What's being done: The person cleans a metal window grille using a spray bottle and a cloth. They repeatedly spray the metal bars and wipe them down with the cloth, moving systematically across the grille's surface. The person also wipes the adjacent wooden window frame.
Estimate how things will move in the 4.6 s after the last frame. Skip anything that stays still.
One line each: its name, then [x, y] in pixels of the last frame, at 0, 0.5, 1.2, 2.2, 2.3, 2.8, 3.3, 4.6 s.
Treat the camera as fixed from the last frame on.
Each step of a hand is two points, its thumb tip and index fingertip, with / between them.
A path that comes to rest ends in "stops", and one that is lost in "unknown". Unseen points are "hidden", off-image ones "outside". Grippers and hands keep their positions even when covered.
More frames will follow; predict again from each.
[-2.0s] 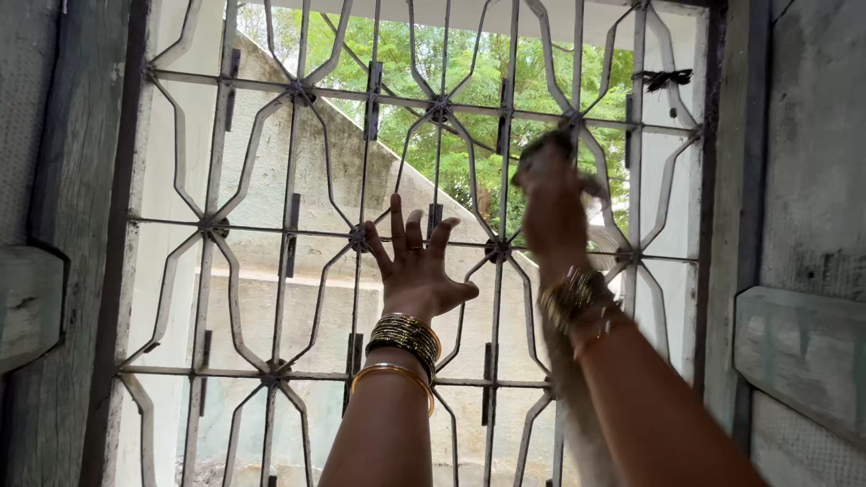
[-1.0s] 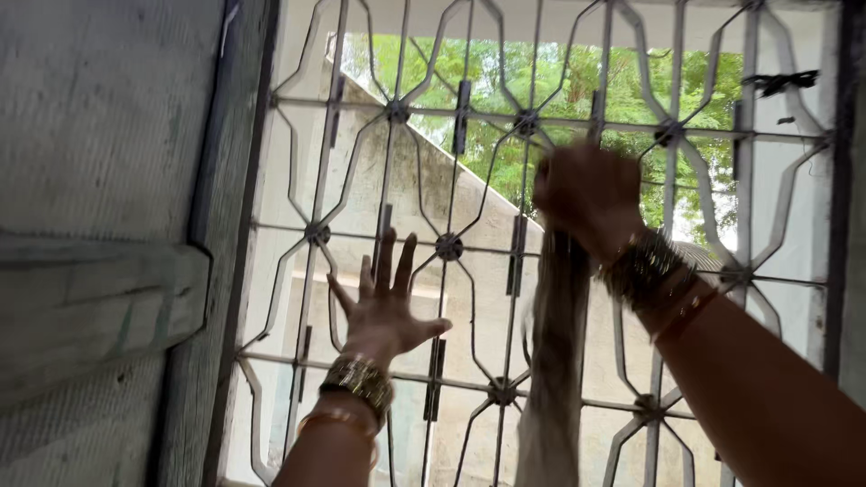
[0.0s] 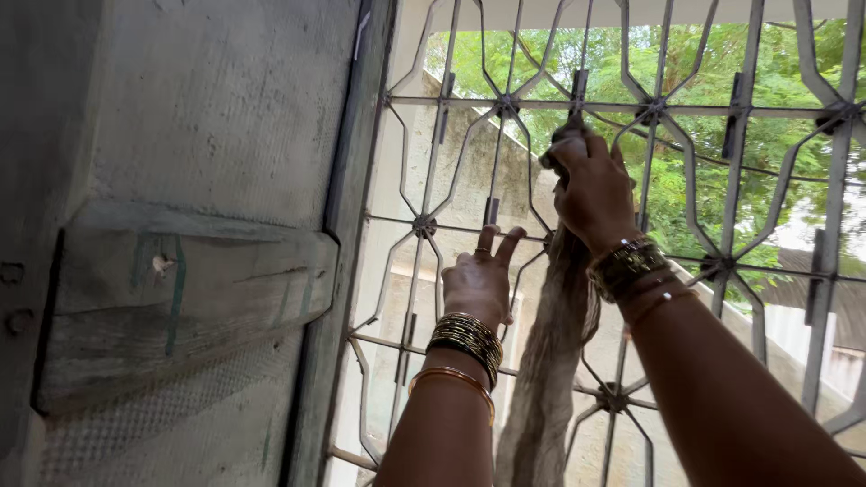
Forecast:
long grey-brown cloth: [562, 298] [547, 265] [536, 332] [500, 120] [501, 132] [437, 288] [445, 301] [364, 297]
left hand: [500, 322]/[518, 230] [504, 298]/[517, 224] [489, 227]/[478, 218] [503, 147]/[513, 128] [501, 164]/[516, 147] [480, 132]/[480, 121] [462, 156]/[443, 135] [411, 173]/[390, 151]
right hand: [562, 182]/[550, 158] [524, 156]/[513, 116] [507, 239]/[519, 182] [634, 197]/[635, 171] [637, 199]/[639, 172] [644, 213]/[647, 181] [640, 201]/[641, 175] [640, 208]/[636, 178]

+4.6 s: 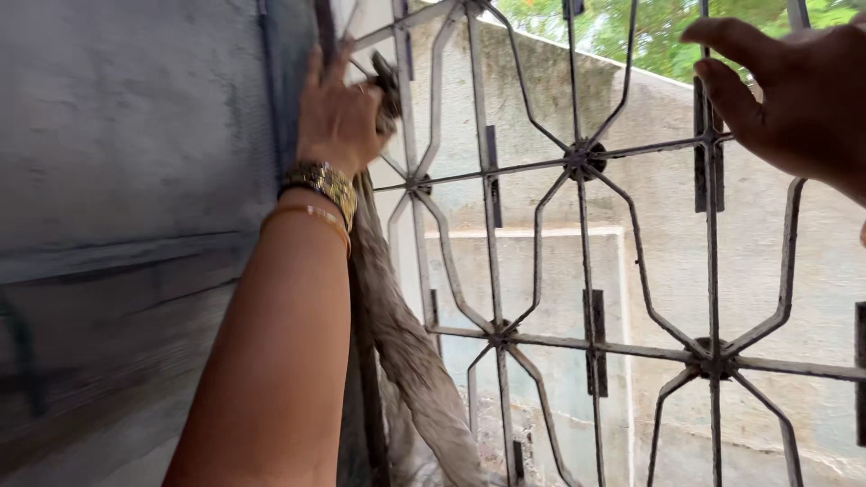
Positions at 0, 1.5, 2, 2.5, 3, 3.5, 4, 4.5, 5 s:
long grey-brown cloth: [382, 284] [416, 383] [470, 473] [447, 414] [468, 447] [454, 433] [509, 413] [503, 458] [576, 471]
left hand: [396, 132]/[367, 113] [436, 222]/[430, 216] [490, 329]/[486, 314] [456, 265]/[472, 235] [449, 291]/[466, 279] [430, 289]/[450, 245] [504, 203]/[471, 189] [508, 296]/[491, 285] [549, 267]/[531, 231]
right hand: [707, 79]/[693, 33] [727, 75]/[717, 31] [735, 78]/[724, 43] [725, 99]/[721, 65] [733, 105]/[732, 97] [734, 102]/[727, 86] [728, 110]/[727, 84] [741, 104]/[739, 73] [751, 101]/[742, 91]

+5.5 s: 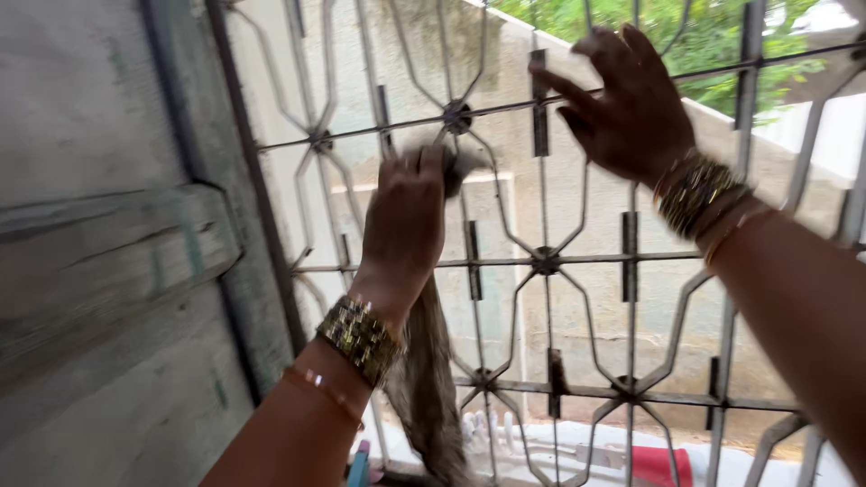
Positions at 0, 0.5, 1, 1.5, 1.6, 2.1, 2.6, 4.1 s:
long grey-brown cloth: [425, 331] [491, 347] [480, 292] [494, 370] [477, 372] [484, 369] [445, 253] [660, 136]
left hand: [442, 188]/[441, 154] [527, 228]/[519, 234] [517, 149]/[513, 136] [496, 270]/[502, 257] [467, 255]/[470, 238] [490, 282]/[498, 273] [428, 155]/[434, 129] [510, 186]/[458, 80]
right hand: [557, 99]/[541, 65] [591, 108]/[572, 100] [593, 112]/[576, 96] [598, 113]/[579, 102] [601, 111]/[580, 102] [585, 115]/[567, 96] [454, 209]/[427, 133] outside

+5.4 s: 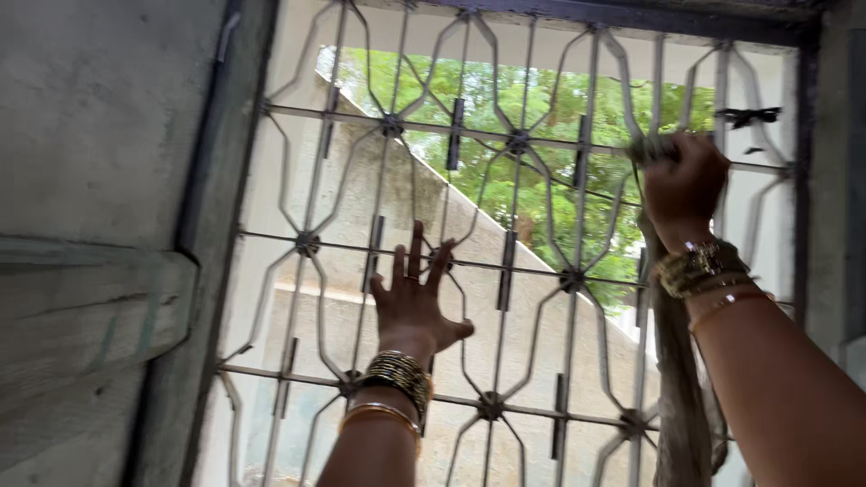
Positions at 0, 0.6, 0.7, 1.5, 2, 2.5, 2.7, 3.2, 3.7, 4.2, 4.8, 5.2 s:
long grey-brown cloth: [677, 331] [605, 317] [564, 302] [455, 298] [386, 274] [363, 358] [354, 432] outside outside outside outside outside
left hand: [474, 331]/[452, 238] [479, 336]/[451, 238] [478, 335]/[449, 238] [392, 345]/[343, 261] [369, 325]/[345, 268] [330, 367]/[324, 300] [285, 375]/[288, 367] [261, 463]/[269, 449] outside outside outside outside
right hand: [660, 156]/[643, 149] [579, 145]/[567, 138] [535, 139]/[531, 114] [436, 158]/[417, 134] [372, 124]/[360, 87] [362, 245]/[340, 238] [369, 286]/[350, 279] [426, 408]/[420, 416] [356, 478]/[335, 461] [452, 443]/[432, 423] [553, 460]/[539, 417] [608, 443]/[604, 404]

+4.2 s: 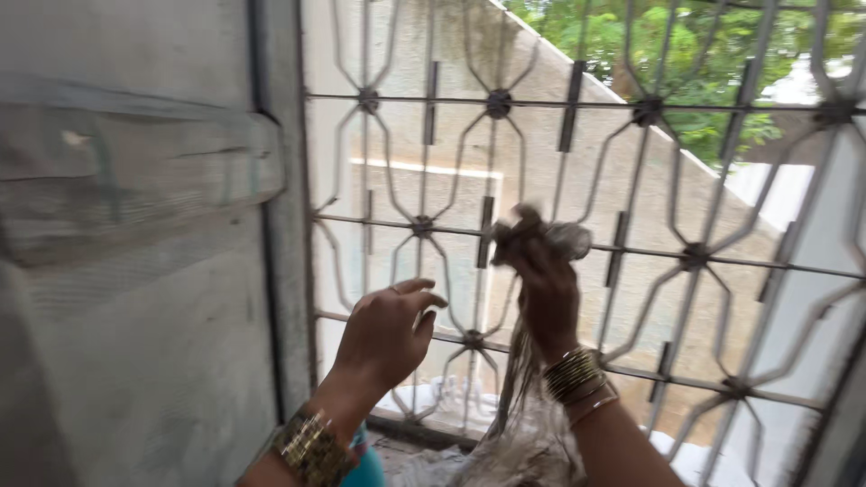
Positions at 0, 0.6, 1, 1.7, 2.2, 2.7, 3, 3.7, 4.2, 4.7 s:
long grey-brown cloth: [525, 365] [584, 395] [621, 390] [606, 371] [489, 422] [491, 435] [484, 439] [534, 433] [548, 485] [531, 471]
left hand: [431, 313]/[441, 308] [495, 355]/[504, 349] [491, 358]/[500, 325] outside/[550, 456] [457, 408]/[458, 405] [455, 414]/[452, 405] [441, 410]/[441, 400] [462, 436]/[468, 426] [498, 452]/[510, 452] [486, 454]/[500, 454]
right hand: [524, 268]/[507, 252] [616, 283]/[606, 248] [672, 268]/[674, 235] [675, 284]/[654, 271] [511, 347]/[518, 342] [525, 364]/[525, 352] [523, 352]/[524, 346] [604, 363]/[606, 343] [607, 400]/[609, 375] [584, 372]/[571, 344]

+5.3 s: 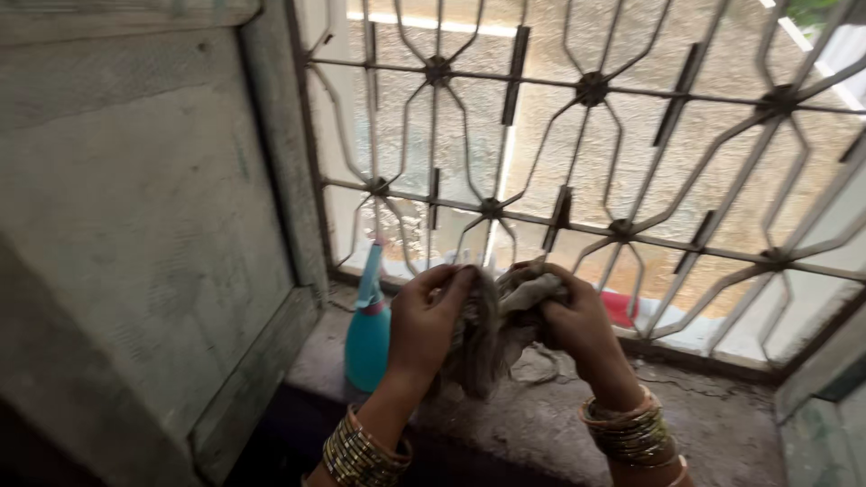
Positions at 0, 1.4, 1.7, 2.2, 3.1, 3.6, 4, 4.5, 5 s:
long grey-brown cloth: [490, 322] [433, 381] [395, 343] [385, 344] [39, 287] outside outside outside outside
turquoise spray bottle: [368, 338] [368, 338] [368, 338] [368, 338] [339, 356] [256, 352] [321, 331] [372, 339] [328, 353]
left hand: [467, 277]/[470, 274] [400, 301]/[376, 279] [387, 295]/[376, 290] [353, 344]/[353, 322] [88, 334]/[16, 270] outside outside outside [0, 246]/outside
right hand: [539, 304]/[518, 273] [498, 305]/[496, 274] [446, 315]/[406, 314] [427, 339]/[424, 315] [324, 293]/[340, 270] [240, 249]/[248, 231] [321, 219]/[304, 241] [345, 267]/[364, 259] [341, 281]/[335, 203]

